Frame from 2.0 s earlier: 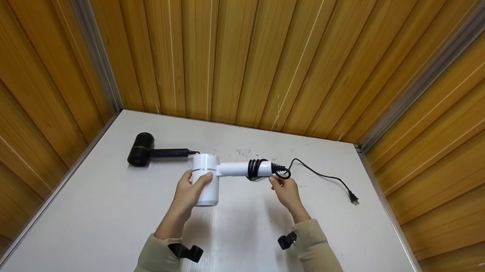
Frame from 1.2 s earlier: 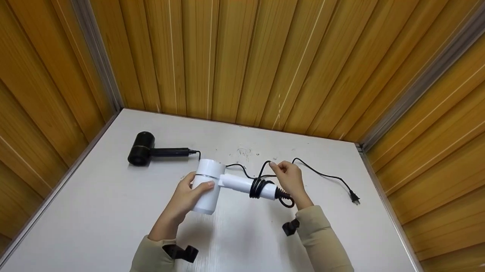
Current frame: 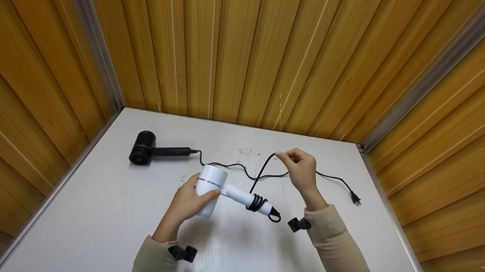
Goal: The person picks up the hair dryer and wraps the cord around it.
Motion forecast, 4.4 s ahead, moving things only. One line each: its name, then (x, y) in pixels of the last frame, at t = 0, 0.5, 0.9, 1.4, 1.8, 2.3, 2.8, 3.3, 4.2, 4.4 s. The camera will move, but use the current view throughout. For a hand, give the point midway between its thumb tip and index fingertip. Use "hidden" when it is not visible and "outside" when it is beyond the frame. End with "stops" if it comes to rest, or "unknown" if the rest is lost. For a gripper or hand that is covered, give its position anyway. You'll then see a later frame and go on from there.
white hair dryer with black cord: (227, 190) (225, 186) (224, 180) (222, 170) (221, 166) (219, 164) (218, 162) (219, 164) (226, 169) (227, 171)
left hand: (216, 184) (213, 180) (210, 176) (206, 170) (206, 167) (203, 166) (202, 166) (204, 167) (212, 172) (213, 173)
right hand: (283, 159) (281, 161) (279, 167) (275, 178) (268, 190) (262, 201) (253, 210) (250, 212) (251, 211) (255, 205)

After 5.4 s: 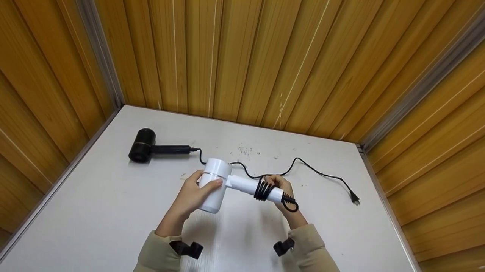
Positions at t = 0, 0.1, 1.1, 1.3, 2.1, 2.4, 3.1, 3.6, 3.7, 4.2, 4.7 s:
white hair dryer with black cord: (232, 181) (233, 183) (235, 193) (233, 193) (230, 187) (229, 179) (225, 172) (226, 170) (226, 170) (228, 172) (232, 181)
left hand: (221, 178) (222, 179) (225, 186) (223, 185) (218, 180) (216, 175) (211, 170) (211, 171) (212, 171) (215, 173) (221, 180)
right hand: (270, 185) (270, 184) (277, 182) (277, 183) (273, 184) (271, 184) (255, 191) (248, 196) (248, 196) (250, 190) (253, 193)

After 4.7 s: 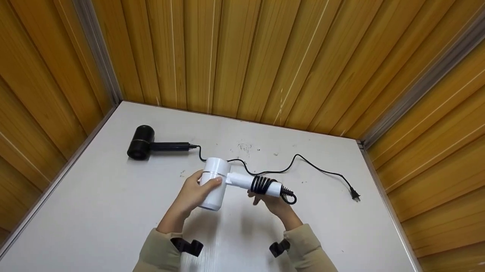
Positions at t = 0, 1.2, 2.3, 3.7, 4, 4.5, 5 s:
white hair dryer with black cord: (232, 179) (240, 191) (270, 137) stops
left hand: (221, 178) (229, 180) (175, 182) (152, 153) (152, 149) (148, 142) (148, 141)
right hand: (253, 191) (250, 200) (273, 146) (266, 151) (249, 153) (228, 156) (228, 160)

